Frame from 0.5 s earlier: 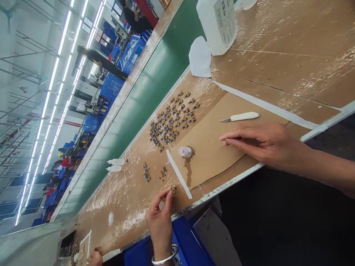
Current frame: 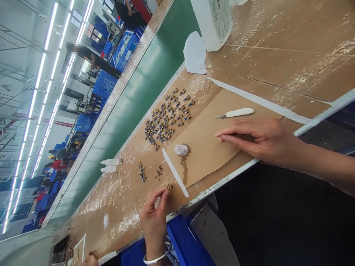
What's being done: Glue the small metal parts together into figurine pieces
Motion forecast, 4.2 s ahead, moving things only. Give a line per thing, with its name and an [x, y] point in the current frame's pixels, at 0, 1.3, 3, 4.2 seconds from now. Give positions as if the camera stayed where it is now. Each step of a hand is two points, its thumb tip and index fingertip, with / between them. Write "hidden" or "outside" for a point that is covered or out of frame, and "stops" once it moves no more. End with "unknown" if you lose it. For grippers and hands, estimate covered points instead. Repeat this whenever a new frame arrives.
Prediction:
small black and gold metal figurine piece: [169, 188] [170, 187] [199, 218] [210, 226]
left hand: [167, 193]/[166, 190] [169, 192]/[169, 190] [198, 225]/[194, 219] unknown
right hand: [225, 138]/[217, 138] [225, 138]/[218, 138] [211, 220]/[203, 218] [218, 220]/[210, 220]

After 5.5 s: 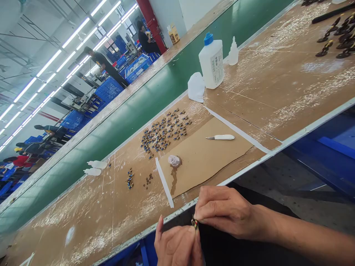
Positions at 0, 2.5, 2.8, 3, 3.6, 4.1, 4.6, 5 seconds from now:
small black and gold metal figurine piece: [195, 222] [161, 195] [158, 157] [161, 154] hidden hidden hidden hidden
left hand: [189, 227]/[193, 233] [155, 192]/[153, 191] [159, 156]/[155, 158] [159, 153]/[158, 154] [144, 191]/[146, 190] [145, 190]/[149, 189] [153, 192]/[154, 193] [155, 194]/[156, 193]
right hand: [204, 221]/[196, 222] [210, 178]/[199, 171] [213, 156]/[205, 153] [213, 157]/[204, 153] [211, 161]/[203, 154] stops

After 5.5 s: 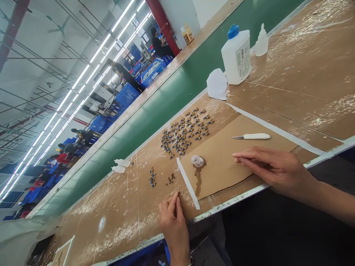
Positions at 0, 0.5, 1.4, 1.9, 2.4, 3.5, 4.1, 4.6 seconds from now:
small black and gold metal figurine piece: hidden hidden [150, 179] [150, 180] [163, 184] [196, 154] [196, 153] [177, 175]
left hand: [179, 200]/[178, 194] [181, 202]/[180, 195] [150, 178]/[149, 179] [149, 183]/[147, 181] [160, 186]/[158, 185] [198, 155]/[194, 156] [198, 155]/[194, 156] [177, 176]/[169, 178]

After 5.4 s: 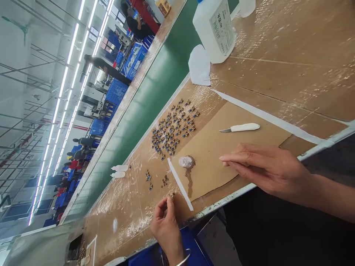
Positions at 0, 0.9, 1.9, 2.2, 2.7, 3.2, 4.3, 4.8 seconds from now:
small black and gold metal figurine piece: [171, 195] hidden [193, 218] [208, 231] [214, 235] [180, 207] hidden hidden
right hand: [234, 163]/[222, 160] [236, 163]/[222, 159] [221, 208]/[213, 209] [218, 229]/[212, 228] [226, 232]/[218, 234] [227, 196]/[213, 192] [231, 166]/[218, 162] [230, 166]/[218, 161]

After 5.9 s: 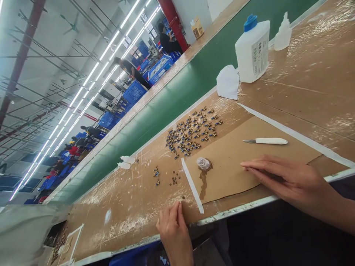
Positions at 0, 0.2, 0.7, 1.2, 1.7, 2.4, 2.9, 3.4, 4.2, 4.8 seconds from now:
small black and gold metal figurine piece: [158, 183] [158, 183] [158, 183] [158, 183] [158, 183] [158, 181] [157, 179] [158, 181] [183, 184] [203, 157]
left hand: [180, 207]/[181, 202] [181, 209]/[182, 202] [183, 208]/[184, 200] [185, 209]/[186, 199] [183, 209]/[182, 199] [157, 184]/[158, 183] [159, 180]/[158, 182] [159, 185]/[158, 182] [180, 186]/[175, 182] [201, 159]/[199, 159]

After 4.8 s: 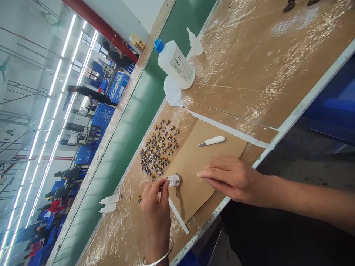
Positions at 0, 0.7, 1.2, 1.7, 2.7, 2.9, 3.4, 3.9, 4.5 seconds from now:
small black and gold metal figurine piece: [168, 180] [170, 179] [165, 224] [168, 224] [168, 221] [169, 222] [182, 239] [198, 265] outside
left hand: [167, 183]/[167, 182] [168, 182]/[168, 181] [164, 228]/[162, 229] [168, 227]/[166, 227] [169, 223]/[168, 225] [169, 222]/[168, 225] [184, 247]/[181, 245] [201, 262]/[206, 265] [203, 261]/outside
right hand: [209, 179]/[199, 177] [209, 178]/[199, 177] [209, 181]/[199, 179] [209, 181]/[198, 180] [210, 181]/[198, 180] [210, 182]/[198, 181] [205, 222]/[196, 224] [211, 252]/[205, 254] [215, 253]/[208, 257]

